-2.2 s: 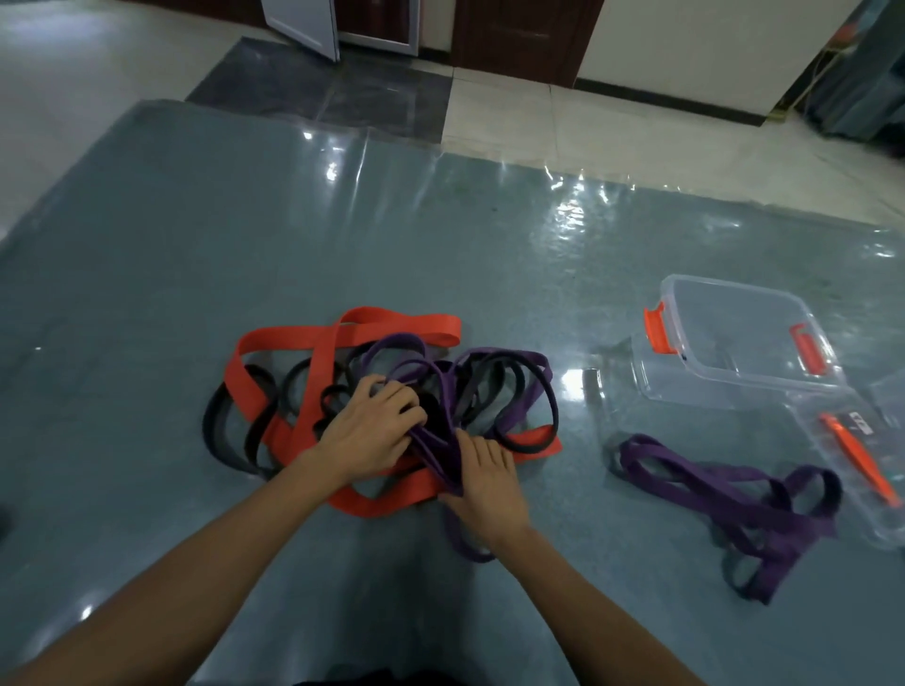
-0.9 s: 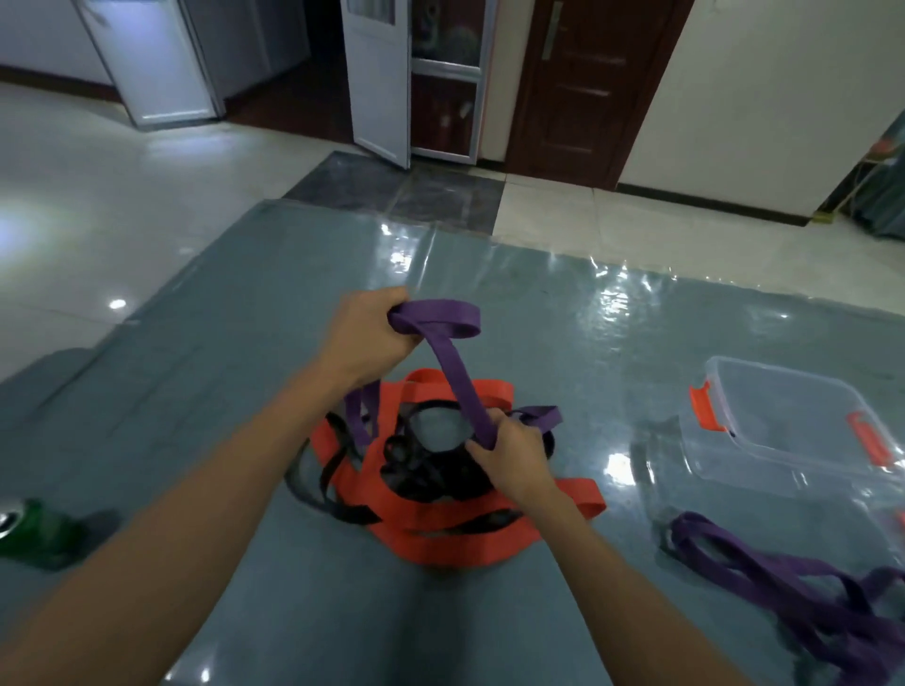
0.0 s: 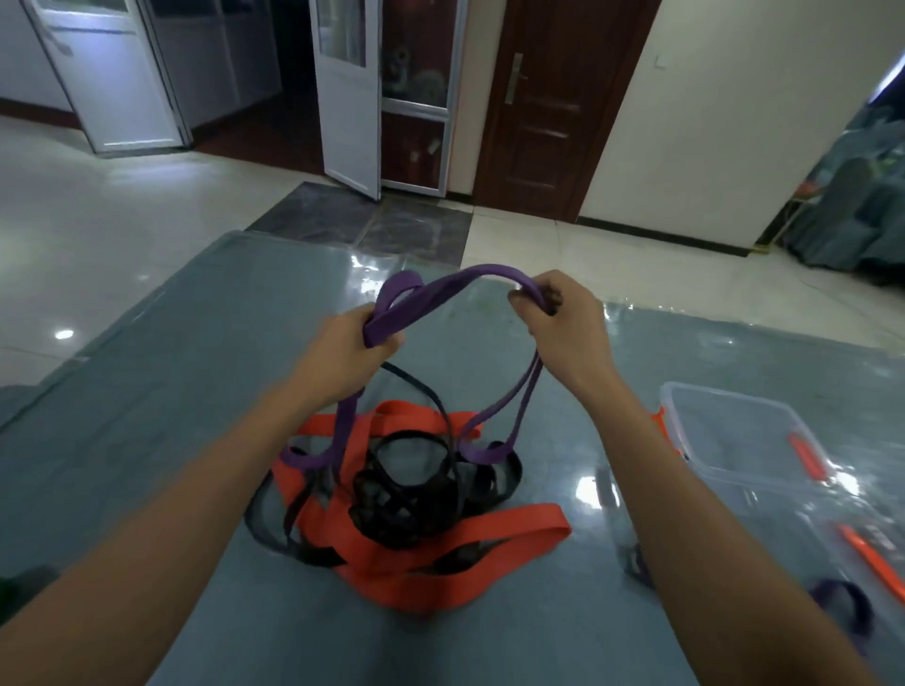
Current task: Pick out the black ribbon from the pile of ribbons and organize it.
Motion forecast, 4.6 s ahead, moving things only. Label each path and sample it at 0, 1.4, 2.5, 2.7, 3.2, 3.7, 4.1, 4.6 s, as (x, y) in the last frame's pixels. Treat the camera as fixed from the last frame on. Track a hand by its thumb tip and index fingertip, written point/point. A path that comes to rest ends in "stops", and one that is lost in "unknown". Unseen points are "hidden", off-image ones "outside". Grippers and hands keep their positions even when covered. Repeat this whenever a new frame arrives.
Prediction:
purple ribbon: (445, 290) (650, 579) (729, 610) stops
thin black ribbon: (410, 474) (410, 474) (410, 474) (410, 474) (413, 482) (404, 473) (442, 449) (467, 508)
left hand: (399, 335)/(395, 335) (736, 622)/(734, 564) (599, 596)/(593, 554) (526, 561)/(522, 521) (395, 526)/(396, 510) (359, 473)/(360, 453) (437, 478)/(445, 445) (479, 561)/(490, 550)
right hand: (515, 291)/(522, 300) (837, 630)/(827, 610) (666, 604)/(648, 571) (596, 568)/(580, 535) (451, 478)/(454, 449) (453, 468)/(451, 462) (462, 458)/(455, 441) (528, 528)/(492, 477)

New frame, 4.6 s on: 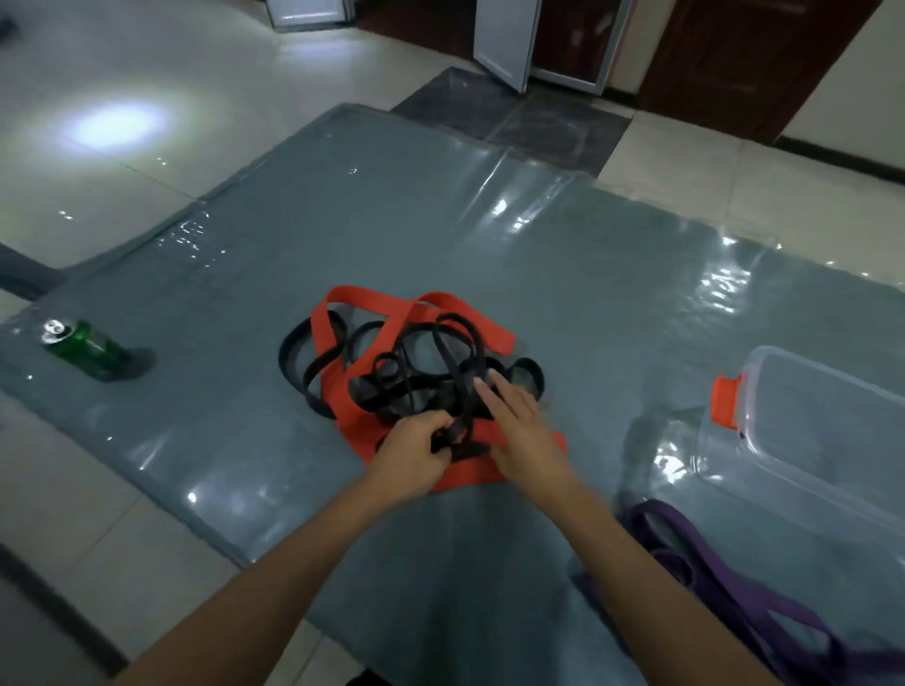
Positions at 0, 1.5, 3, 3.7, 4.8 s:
thin black ribbon: (450, 403) (390, 441) (156, 450) (229, 374) outside
left hand: (442, 452)/(453, 445) (273, 434)/(268, 440) (100, 425)/(108, 433) (176, 395)/(178, 395) outside
right hand: (507, 443)/(484, 382) (482, 437)/(475, 410) (215, 477)/(236, 446) (394, 382)/(383, 348) outside

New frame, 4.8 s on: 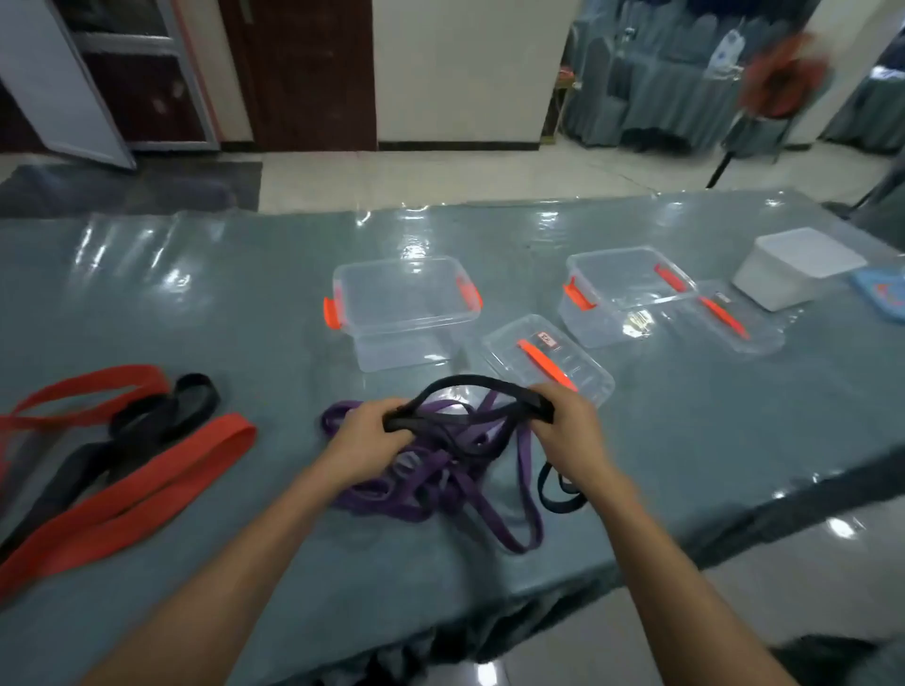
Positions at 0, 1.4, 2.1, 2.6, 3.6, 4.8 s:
thin black ribbon: (470, 410) (707, 336) (723, 358) (712, 392) hidden hidden
wide black ribbon: (120, 446) (120, 446) (120, 446) (120, 446) (120, 446) (82, 420)
left hand: (406, 438)/(425, 421) (664, 385)/(652, 374) (624, 390)/(618, 376) (486, 443)/(478, 422) (126, 523)/(123, 504) (25, 486)/outside
right hand: (536, 422)/(518, 405) (700, 377)/(695, 354) (663, 382)/(659, 370) (529, 434)/(513, 423) (198, 466)/(176, 450) (84, 386)/(54, 376)

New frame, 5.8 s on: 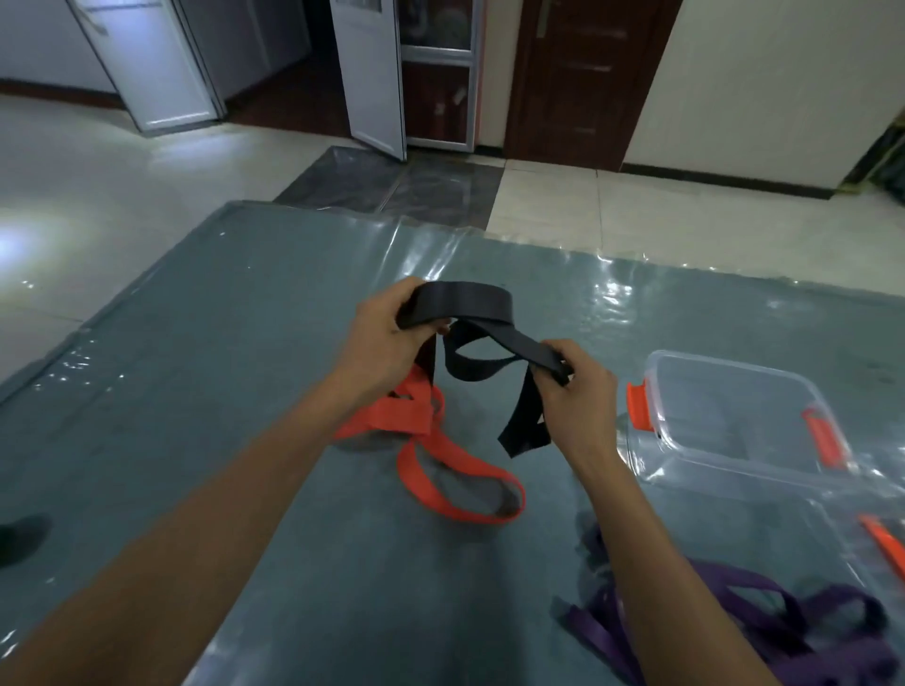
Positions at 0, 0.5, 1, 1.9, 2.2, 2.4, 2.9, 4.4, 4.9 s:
wide black ribbon: (478, 325) (421, 407) (288, 438) (218, 540) (223, 537) (228, 545) (238, 515) outside outside
left hand: (437, 325)/(444, 305) (359, 400)/(368, 383) (216, 462)/(223, 428) (169, 617)/(150, 552) (238, 556)/(182, 518) (235, 579)/(169, 530) (228, 560)/(210, 533) outside outside
right hand: (543, 374)/(534, 353) (494, 459)/(474, 411) (343, 444)/(315, 405) (250, 529)/(216, 479) (244, 505)/(239, 495) (253, 513)/(252, 510) (245, 497)/(249, 496) outside outside

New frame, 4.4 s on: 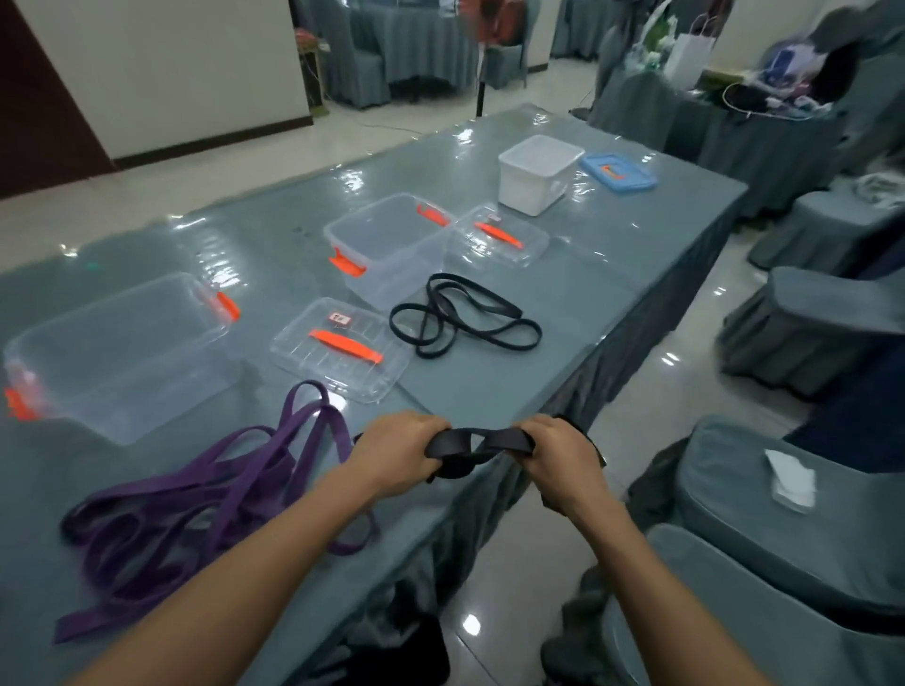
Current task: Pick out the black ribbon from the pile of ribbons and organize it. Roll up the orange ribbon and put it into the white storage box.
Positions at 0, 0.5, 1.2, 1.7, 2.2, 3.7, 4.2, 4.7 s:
wide black ribbon: (478, 446) (500, 370) (485, 333) (491, 347) (490, 342) hidden hidden hidden
left hand: (436, 460)/(445, 441) (472, 371)/(480, 358) (479, 343)/(458, 313) (482, 360)/(465, 336) (475, 363)/(464, 346) outside outside outside
right hand: (510, 445)/(513, 445) (527, 356)/(527, 350) (512, 316)/(491, 292) (526, 347)/(504, 306) (528, 340)/(519, 304) outside outside outside

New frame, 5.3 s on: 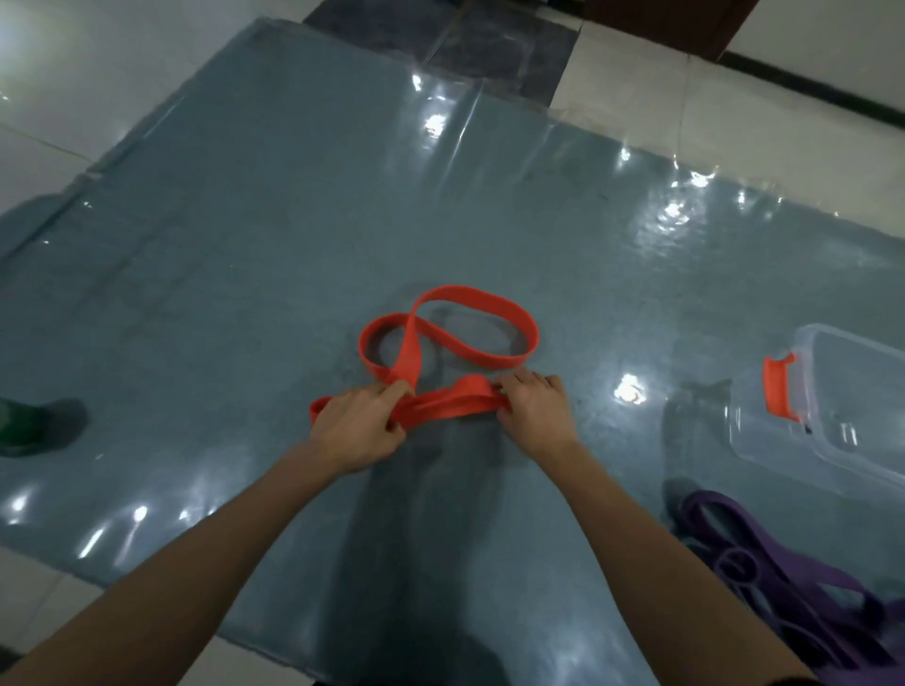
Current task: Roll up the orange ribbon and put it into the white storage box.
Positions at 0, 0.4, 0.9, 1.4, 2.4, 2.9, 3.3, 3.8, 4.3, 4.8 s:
orange ribbon: (438, 382) (394, 327) (402, 319) (431, 364) outside outside outside outside outside outside
left hand: (395, 427)/(406, 397) (340, 367)/(340, 319) (372, 362)/(354, 305) (395, 380)/(384, 321) outside outside outside outside outside outside
right hand: (506, 407)/(500, 387) (448, 347)/(453, 277) (457, 341)/(463, 321) (486, 394)/(490, 372) outside outside outside outside outside outside

